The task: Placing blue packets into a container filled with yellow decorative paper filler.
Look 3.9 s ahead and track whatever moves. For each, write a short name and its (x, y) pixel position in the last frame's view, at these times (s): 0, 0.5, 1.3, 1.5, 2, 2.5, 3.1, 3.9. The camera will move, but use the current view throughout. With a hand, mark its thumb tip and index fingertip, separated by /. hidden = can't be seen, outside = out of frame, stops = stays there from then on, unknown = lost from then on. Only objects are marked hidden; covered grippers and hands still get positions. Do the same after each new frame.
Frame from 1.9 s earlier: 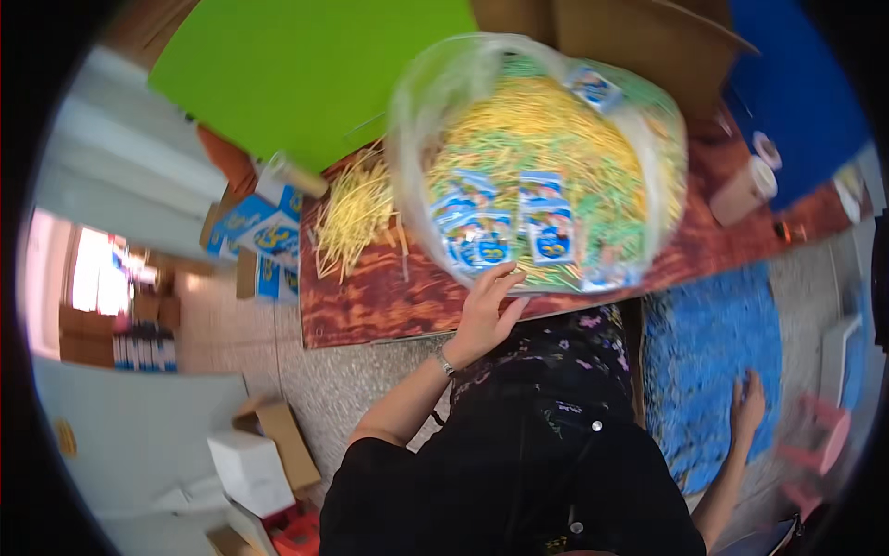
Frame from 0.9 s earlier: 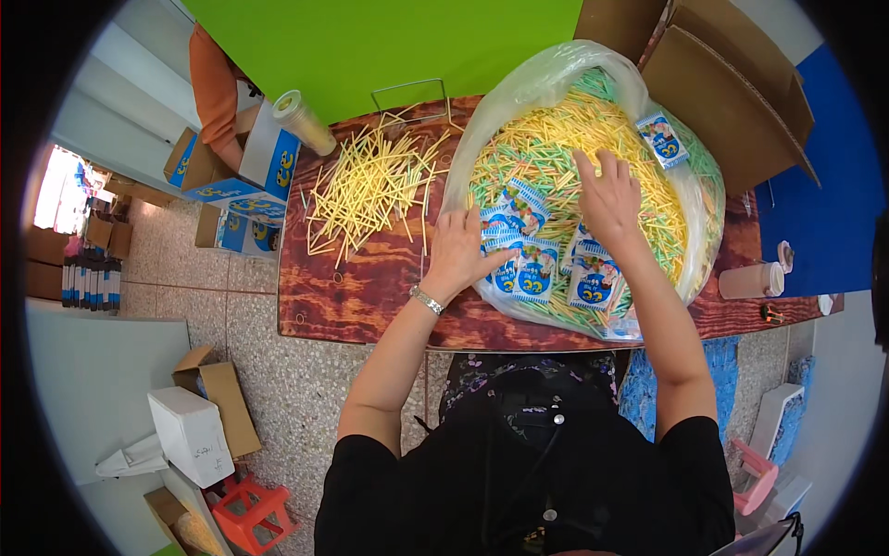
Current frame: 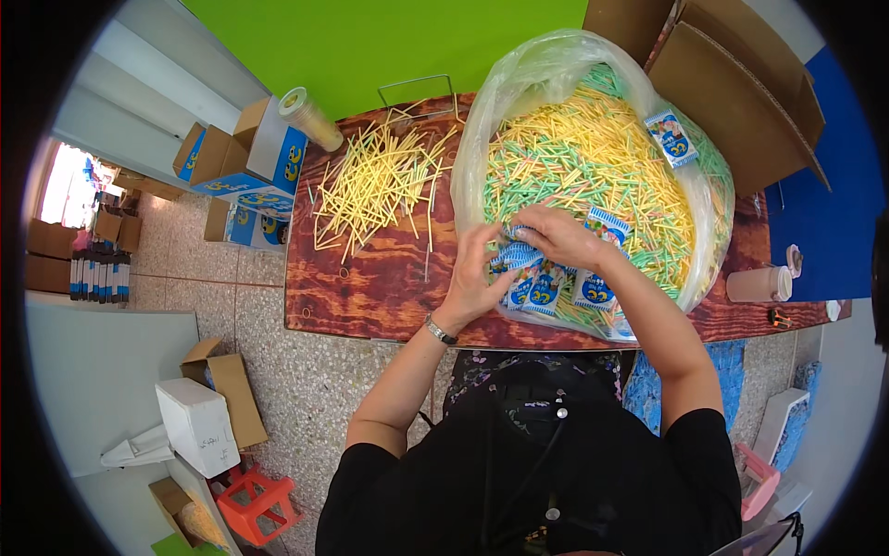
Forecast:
bunch of filled blue packets: (524, 265) (516, 274) (504, 310) (508, 315) (503, 319) (500, 313) (499, 317) (591, 337)
left hand: (515, 271)/(495, 223) (515, 286)/(493, 240) (527, 316)/(502, 256) (527, 310)/(499, 261) (521, 309)/(496, 260) (509, 314)/(494, 255) (518, 314)/(502, 244) (512, 293)/(514, 271)
right hand: (519, 235)/(515, 224) (555, 273)/(551, 247) (543, 304)/(531, 289) (538, 294)/(545, 258) (532, 297)/(532, 261) (530, 308)/(528, 268) (524, 307)/(525, 263) (529, 298)/(518, 280)

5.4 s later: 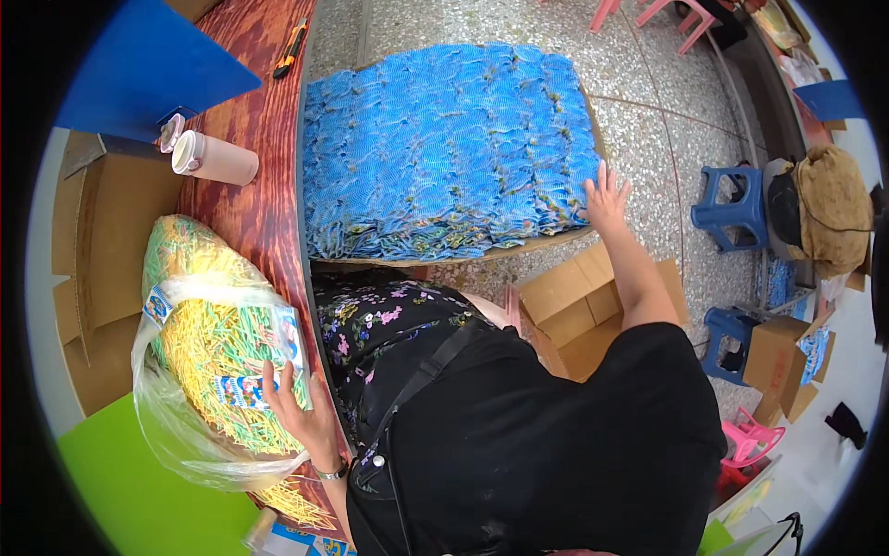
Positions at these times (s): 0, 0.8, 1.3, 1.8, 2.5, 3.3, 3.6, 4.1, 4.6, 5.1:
blue printed packet: hidden hidden hidden hidden hidden (248, 396) (239, 408) (232, 417) (239, 411) (241, 422)
left hand: (310, 379)/(288, 365) (321, 379)/(301, 365) (328, 375)/(310, 361) (335, 377)/(318, 362) (337, 389)/(312, 381) (294, 402)/(277, 400) (249, 412)/(230, 415) (250, 409)/(254, 412) (249, 415)/(252, 418) (249, 423)/(255, 428)
right hand: (585, 212)/(591, 186) (573, 219)/(569, 212) (556, 219)/(559, 209) (543, 211)/(540, 209) (510, 163)/(507, 151) (238, 369)/(227, 377) (227, 382)/(219, 388) (220, 425)/(216, 424) (191, 375)/(188, 371) (203, 365)/(194, 354)

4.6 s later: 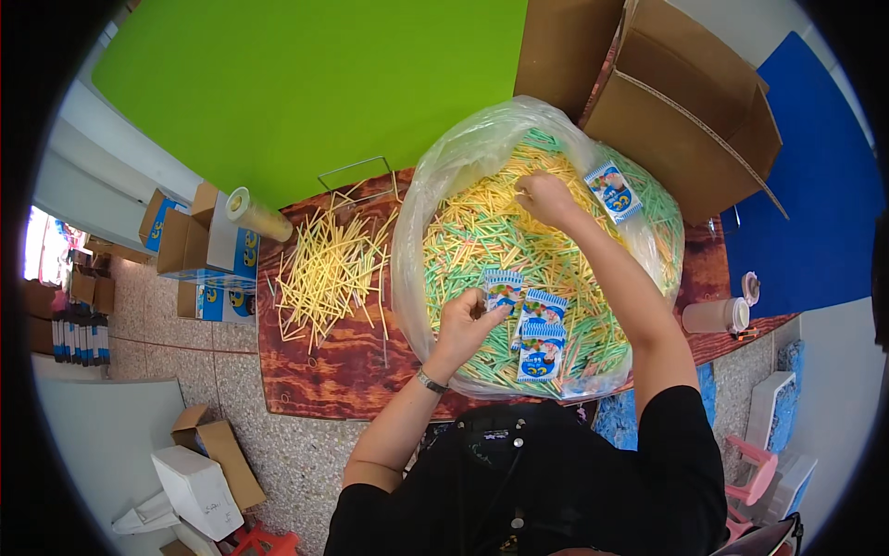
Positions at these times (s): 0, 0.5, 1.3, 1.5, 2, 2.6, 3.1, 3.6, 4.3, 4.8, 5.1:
blue printed packet: (501, 292) (489, 293) (481, 278) (491, 273) (499, 282) (493, 268) (492, 294) (462, 295) (450, 282) stops
blue printed packet: hidden hidden hidden hidden hidden hidden hidden hidden (533, 323) (496, 303) (492, 294)
handful of yellow sticks: hidden (525, 174) (545, 195) (548, 234) (511, 273) (490, 262) hidden hidden hidden hidden hidden
left hand: (502, 310)/(493, 310) (493, 310)/(483, 314) (492, 296)/(480, 297) (494, 293)/(481, 283) (491, 298)/(484, 282) (496, 285)/(483, 270) (487, 300)/(479, 276) (441, 304)/(443, 296) (489, 311)/(480, 283) (499, 319)/(487, 321) (489, 314)/(485, 311)
right hand: (519, 196)/(520, 188) (512, 200)/(519, 183) (541, 198)/(534, 206) (543, 249)/(548, 249) (541, 269)/(536, 265) (510, 253)/(497, 244) (503, 285)/(493, 277) (511, 298)/(505, 285) (558, 314)/(552, 304) (518, 282)/(511, 269) (519, 188)/(522, 182)

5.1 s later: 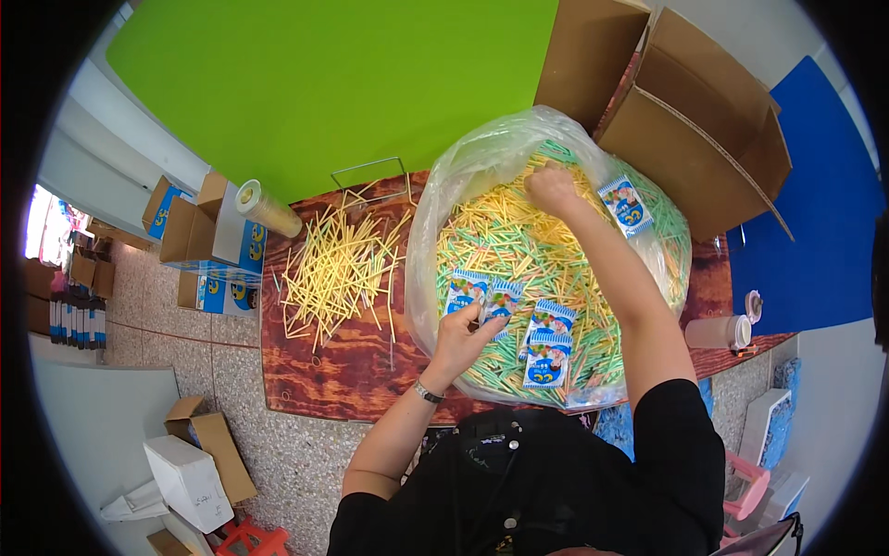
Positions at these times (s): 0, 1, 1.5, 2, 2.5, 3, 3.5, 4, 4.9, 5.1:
blue printed packet: (501, 302) (491, 291) (505, 279) (509, 288) (507, 296) (507, 288) (499, 291) (483, 313) (458, 322) (466, 319)
handful of yellow sticks: hidden (546, 169) (595, 210) (541, 275) (519, 291) (508, 289) hidden hidden hidden hidden
left hand: (498, 321)/(494, 318) (490, 310)/(488, 305) (504, 298)/(501, 300) (507, 304)/(492, 302) (506, 299)/(502, 290) (515, 297)/(509, 280) (509, 302)/(497, 281) (507, 310)/(503, 299) (449, 324)/(452, 325) (456, 320)/(448, 316)
right hand: (531, 196)/(533, 190) (542, 188)/(546, 179) (590, 221)/(579, 222) (560, 283)/(567, 267) (555, 282)/(558, 280) (528, 283)/(518, 265) (508, 262)/(487, 251) (485, 306)/(460, 264) (560, 345)/(568, 321) (560, 341)/(567, 329)

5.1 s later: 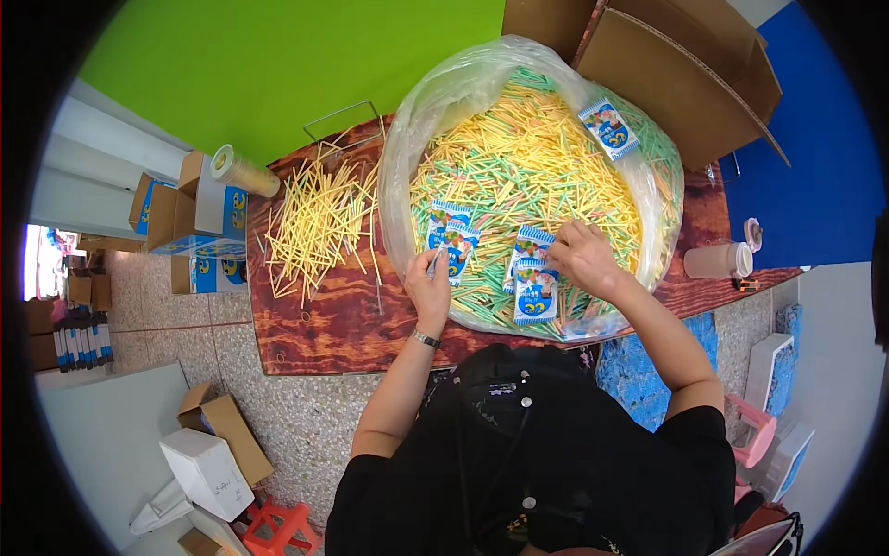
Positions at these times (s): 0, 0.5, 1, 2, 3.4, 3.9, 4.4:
blue printed packet: (453, 254) (438, 241) stops
blue printed packet: (535, 289) (529, 271) (513, 242) (486, 238) (491, 213) (483, 220) (493, 223)
handful of yellow sticks: hidden hidden hidden hidden (534, 189) (519, 204) (507, 211)
left hand: (442, 256)/(434, 254) (507, 278)/(497, 253) (513, 261)/(498, 266) (489, 260)/(483, 258) (495, 228)/(474, 229) (482, 228)/(473, 225) (496, 229)/(487, 219)
right hand: (552, 269)/(559, 256) (553, 260)/(551, 252) (520, 235)/(518, 226) (515, 138)/(514, 128) (541, 205)/(559, 197) (534, 211)/(556, 208) (520, 209)/(525, 186)

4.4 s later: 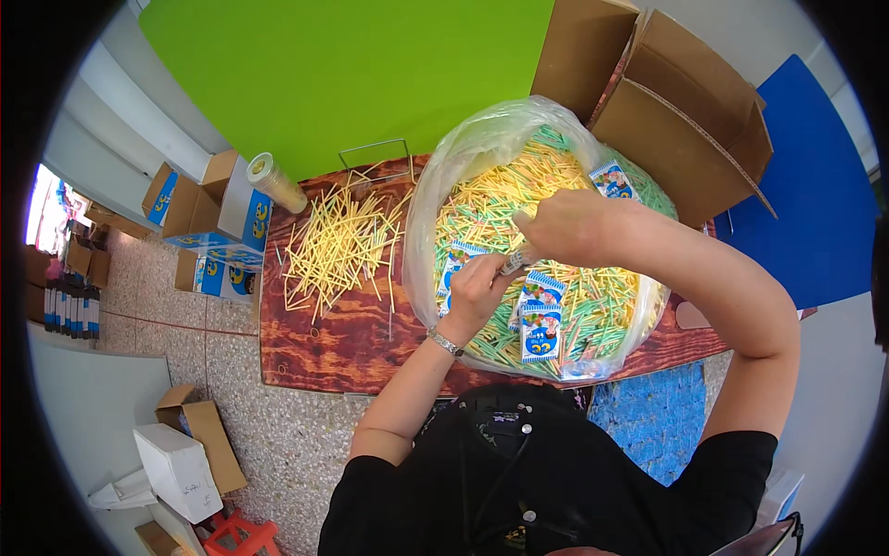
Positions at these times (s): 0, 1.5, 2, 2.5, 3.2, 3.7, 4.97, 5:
blue printed packet: (515, 261) (478, 275) (475, 267) stops
blue printed packet: hidden (538, 334) (530, 300) (498, 268) (495, 273) (509, 232) (521, 256) (524, 256)
handful of yellow sticks: hidden hidden hidden hidden hidden (557, 223) (581, 216) (579, 219)
left hand: (511, 271)/(505, 261) (480, 314)/(482, 294) (521, 316)/(516, 298) (500, 288)/(482, 294) (498, 290)/(483, 295) (516, 238)/(518, 232) (518, 272)/(504, 271) (519, 271)/(504, 269)
right hand: (538, 252)/(543, 233) (550, 317)/(554, 291) (546, 296)/(549, 286) (519, 229)/(516, 220) (519, 193)/(520, 188) (554, 209)/(546, 221) (573, 216)/(572, 228) (572, 222)/(574, 232)

